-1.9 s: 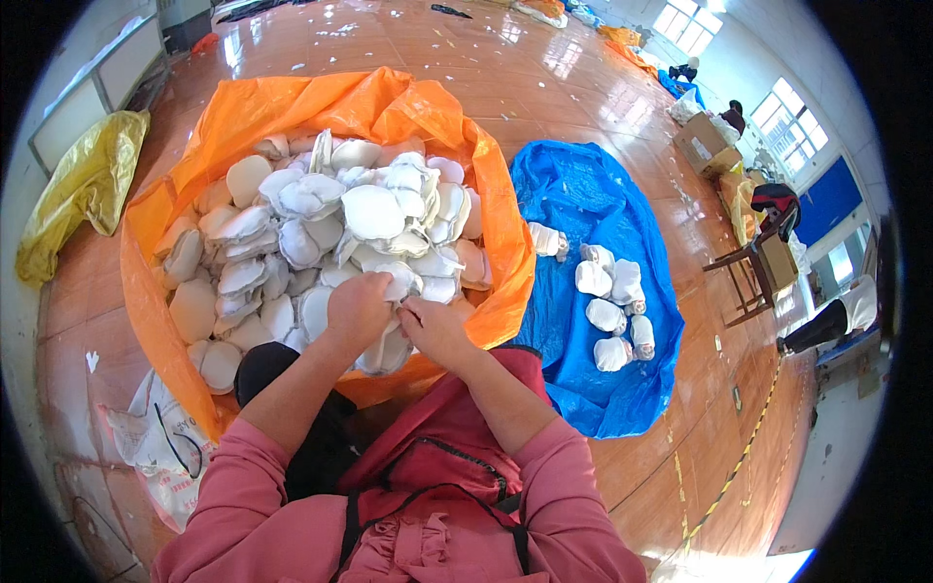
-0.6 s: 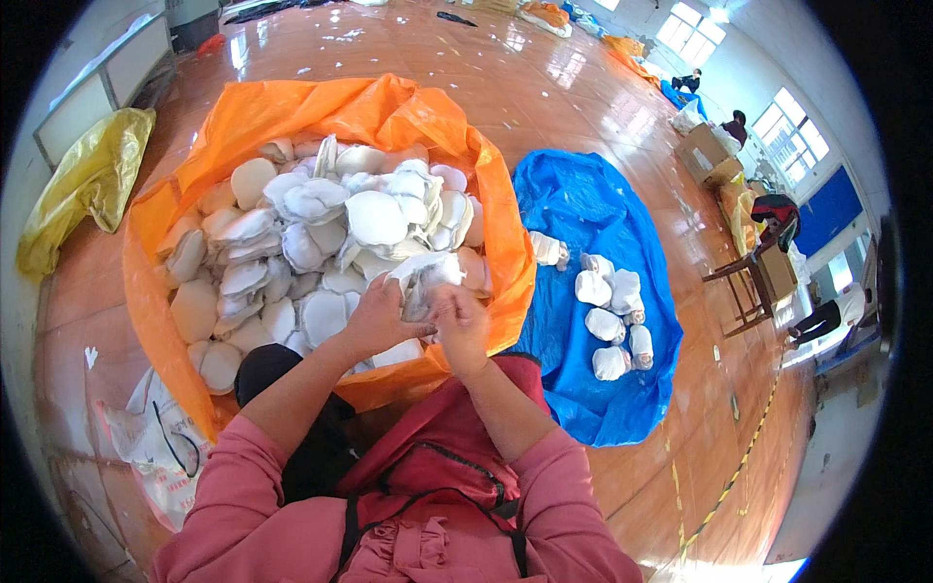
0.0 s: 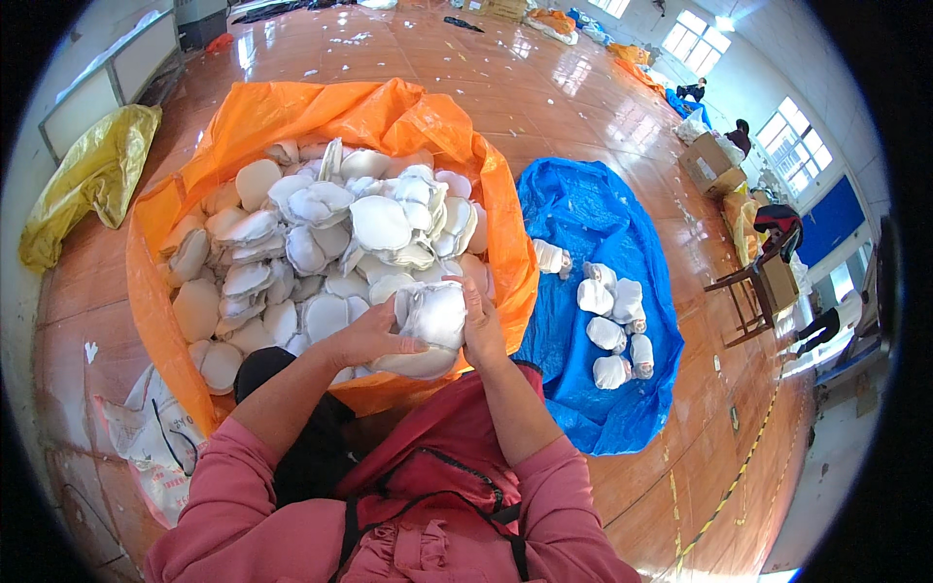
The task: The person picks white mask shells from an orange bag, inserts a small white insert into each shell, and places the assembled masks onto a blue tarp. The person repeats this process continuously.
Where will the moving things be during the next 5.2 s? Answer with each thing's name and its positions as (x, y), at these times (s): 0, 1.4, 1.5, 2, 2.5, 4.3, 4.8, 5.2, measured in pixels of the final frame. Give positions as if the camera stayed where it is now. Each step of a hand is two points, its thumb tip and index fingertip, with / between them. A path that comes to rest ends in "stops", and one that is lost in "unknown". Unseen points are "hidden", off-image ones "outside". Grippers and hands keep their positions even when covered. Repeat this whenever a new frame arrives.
white fabric mask shell: (432, 318) (404, 365) (408, 371) (412, 385) (401, 377) (380, 355) (380, 360) (372, 356)
left hand: (423, 349)/(424, 299) (416, 349)/(426, 329) (416, 363)/(428, 344) (415, 383)/(424, 369) (404, 371)/(412, 353) (370, 307)/(398, 297) (372, 311)/(390, 307) (368, 308)/(384, 301)
right hand: (471, 280)/(442, 282) (452, 297)/(417, 300) (453, 306)/(415, 308) (429, 316)/(408, 332) (421, 327)/(408, 341) (421, 317)/(397, 309) (399, 333)/(383, 315) (420, 322)/(394, 316)

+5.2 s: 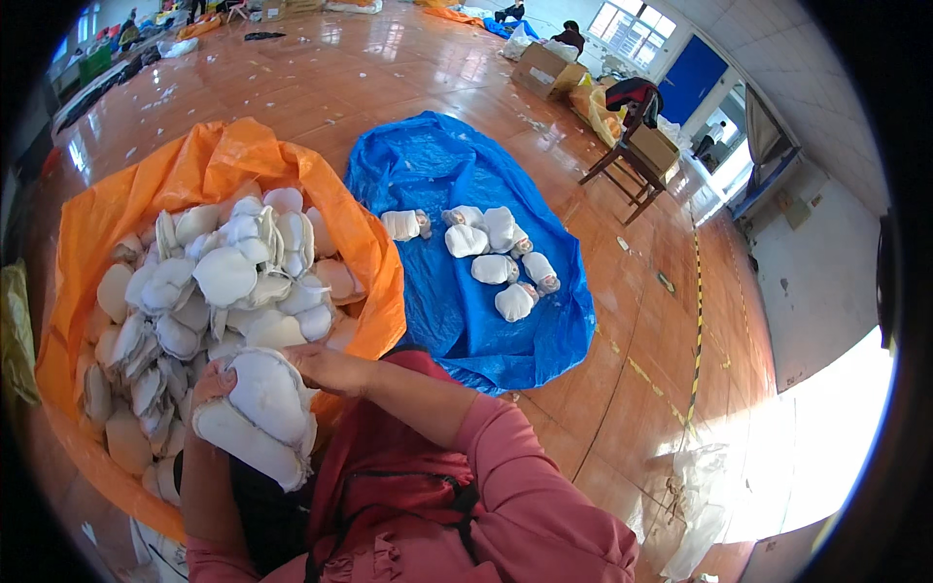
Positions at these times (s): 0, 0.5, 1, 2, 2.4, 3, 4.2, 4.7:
white fabric mask shell: (259, 414) (268, 408) (287, 401) (293, 403) (292, 408) (320, 375) (269, 375) (281, 375)
left hand: (231, 373)/(244, 356) (241, 369)/(259, 353) (267, 375)/(275, 349) (288, 382)/(284, 350) (279, 380)/(277, 346) (320, 401)/(304, 339) (250, 352)/(246, 328) (264, 355)/(257, 337)
right hand: (279, 362)/(260, 366) (285, 376)/(266, 368) (291, 366)/(286, 351) (303, 376)/(292, 359) (285, 370)/(281, 359) (302, 334)/(299, 321) (289, 344)/(272, 330) (290, 340)/(283, 330)

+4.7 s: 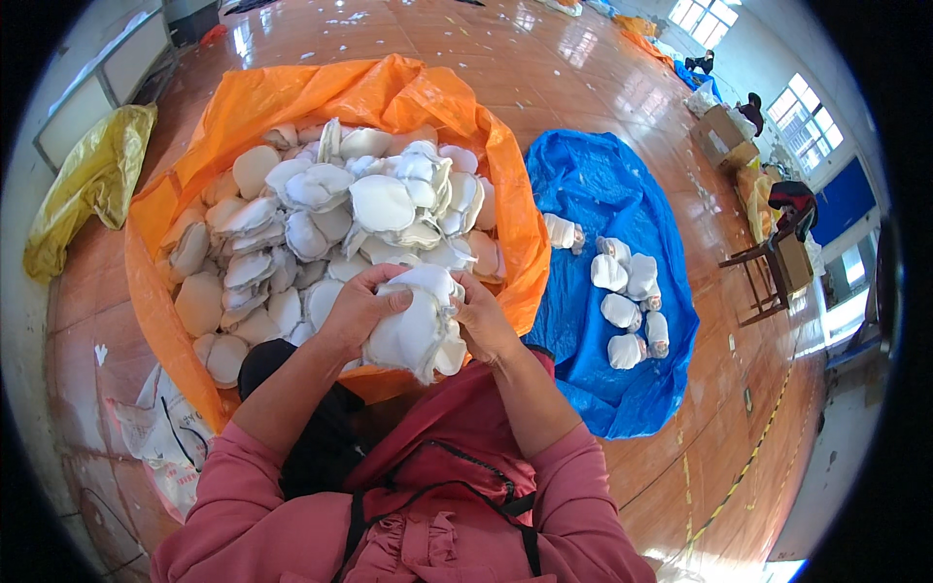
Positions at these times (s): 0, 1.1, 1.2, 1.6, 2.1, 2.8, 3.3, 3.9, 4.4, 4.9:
left hand: (412, 296)/(409, 276) (410, 303)/(406, 277) (409, 305)/(405, 275) (404, 306)/(395, 269) (401, 306)/(395, 274) (402, 316)/(411, 293) (417, 317)/(413, 282) (428, 315)/(420, 285) (401, 287)/(396, 269) (394, 281)/(389, 272)
right hand: (443, 294)/(434, 280) (446, 295)/(439, 279) (440, 298)/(435, 278) (419, 310)/(428, 283) (415, 312)/(432, 283) (419, 322)/(432, 296) (425, 320)/(446, 292) (436, 314)/(454, 293) (413, 316)/(431, 291) (412, 302)/(428, 287)

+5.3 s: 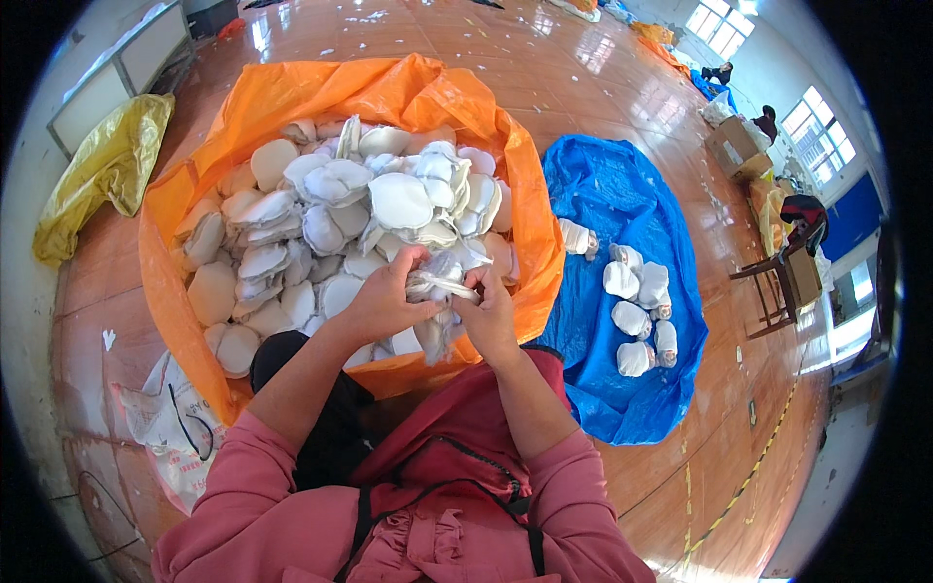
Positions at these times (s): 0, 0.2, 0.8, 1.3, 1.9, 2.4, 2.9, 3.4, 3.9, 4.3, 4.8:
white fabric mask shell: (437, 302) (441, 301) (439, 305) (433, 307) (438, 300) (440, 306) (444, 314) (443, 320) (440, 316) (438, 301) (435, 308)
left hand: (437, 308)/(425, 255) (439, 314)/(432, 254) (436, 299)/(424, 242) (434, 290)/(431, 249) (437, 275)/(435, 243) (438, 280)/(441, 265) (443, 288)/(447, 272) (449, 292)/(442, 282) (448, 300)/(429, 256) (436, 285)/(422, 245) (430, 284)/(421, 248)
right hand: (451, 298)/(466, 287) (455, 298)/(470, 287) (469, 289)/(470, 272) (439, 314)/(451, 283) (443, 289)/(450, 273) (445, 286)/(448, 269) (448, 288)/(455, 270) (446, 292)/(455, 280) (437, 303)/(446, 290) (465, 281)/(457, 276) (440, 302)/(450, 294)

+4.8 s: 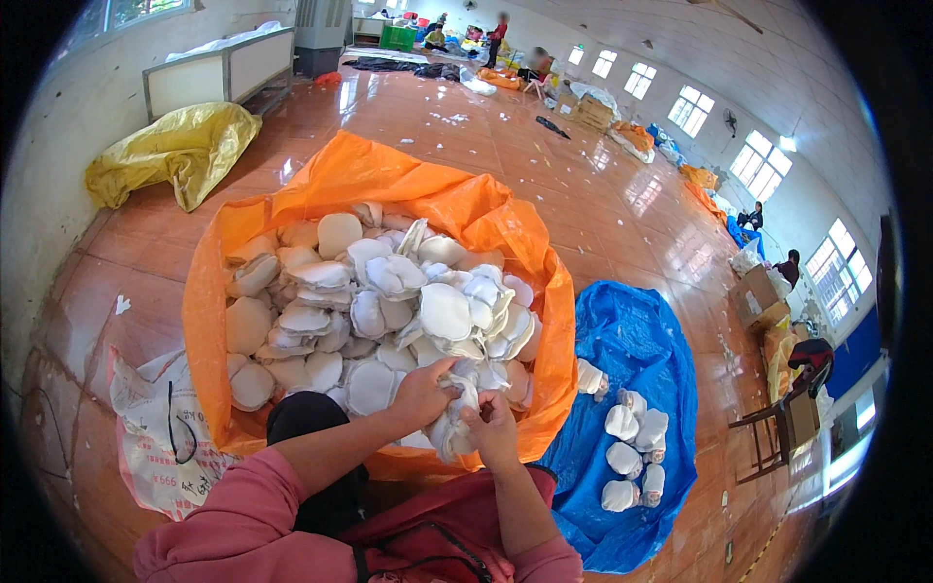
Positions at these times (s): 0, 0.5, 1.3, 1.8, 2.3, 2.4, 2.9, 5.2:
white fabric mask shell: (455, 414) (460, 392) (464, 413) (462, 421) (453, 427) (455, 426) (451, 414) (452, 400)
small gray round insert: hidden hidden (483, 404) (479, 399) (459, 414) (460, 413) (459, 404) (469, 405)
left hand: (457, 392)/(457, 360) (456, 379)/(455, 348) (459, 409)/(482, 400) (461, 419)/(483, 402) (465, 438)/(482, 384) (465, 434)/(482, 382) (460, 425)/(470, 370) (445, 393)/(461, 374)
right hand: (461, 410)/(471, 405) (382, 462)/(382, 450) (485, 398)/(480, 405) (484, 400)/(473, 416) (456, 425)/(455, 429) (456, 426)/(455, 429) (456, 423)/(460, 432) (461, 413)/(478, 396)

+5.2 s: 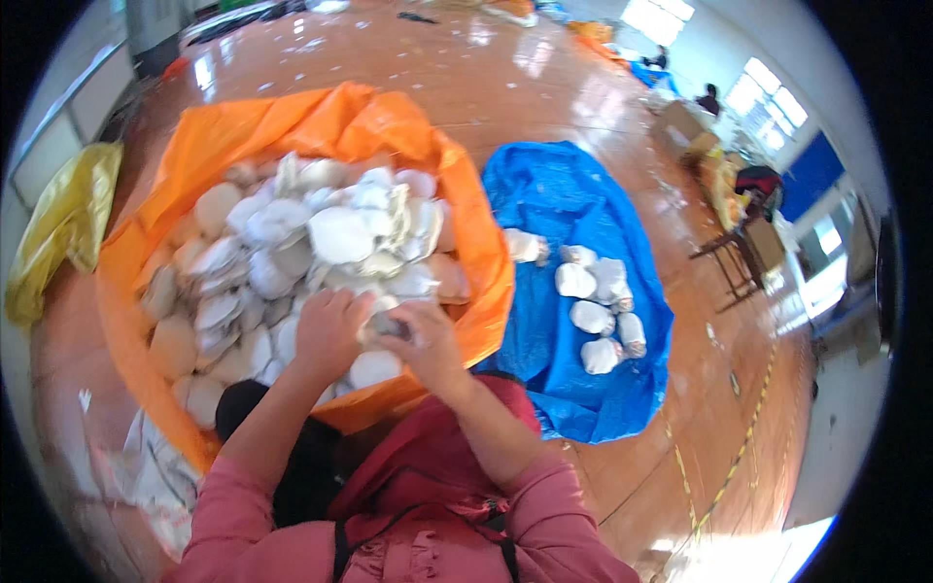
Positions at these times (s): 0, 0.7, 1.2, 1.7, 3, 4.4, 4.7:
white fabric mask shell: (372, 329) (366, 344) (371, 343) (377, 346) (373, 335) (380, 351) (388, 375)
left hand: (362, 324)/(369, 298) (364, 344)/(364, 311) (368, 352)/(373, 317) (366, 353)/(379, 326) (388, 351)/(368, 312) (385, 351)/(372, 324) (391, 372)/(379, 356)
right hand: (385, 340)/(395, 315) (367, 344)/(387, 323) (376, 342)/(380, 322) (381, 346)/(391, 325) (379, 327)/(384, 319) (395, 309)/(400, 306) (383, 324)/(398, 332)

